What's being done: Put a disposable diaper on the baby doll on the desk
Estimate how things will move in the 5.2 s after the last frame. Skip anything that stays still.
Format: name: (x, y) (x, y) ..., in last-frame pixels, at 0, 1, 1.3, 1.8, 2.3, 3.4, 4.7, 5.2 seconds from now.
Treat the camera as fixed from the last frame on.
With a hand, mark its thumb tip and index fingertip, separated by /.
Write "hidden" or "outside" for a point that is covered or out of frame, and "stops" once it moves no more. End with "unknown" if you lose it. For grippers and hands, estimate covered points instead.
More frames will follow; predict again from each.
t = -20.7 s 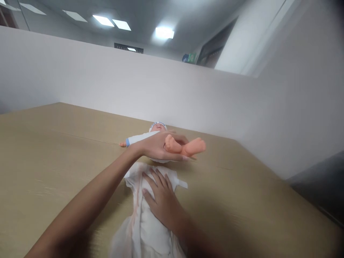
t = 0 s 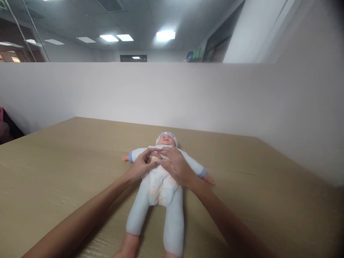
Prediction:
left hand: (161, 160)/(161, 150) (159, 198)/(152, 203) (158, 196)/(153, 200) (156, 198)/(147, 190) (157, 200)/(151, 195) (162, 202)/(162, 200) (156, 184)/(155, 198) (155, 179)/(145, 196)
right hand: (160, 160)/(156, 153) (170, 203)/(174, 208) (170, 203)/(170, 205) (175, 204)/(182, 199) (174, 204)/(177, 200) (174, 203)/(180, 204) (173, 199)/(167, 194) (174, 190)/(173, 202)

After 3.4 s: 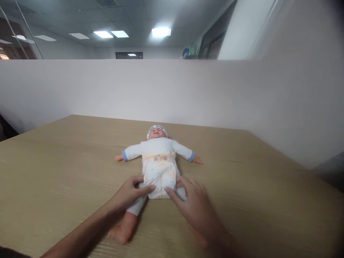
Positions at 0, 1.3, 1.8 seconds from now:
left hand: (156, 186)/(157, 186) (151, 171)/(151, 184) (150, 167)/(142, 183)
right hand: (168, 187)/(173, 188) (166, 182)/(162, 180) (167, 175)/(167, 186)

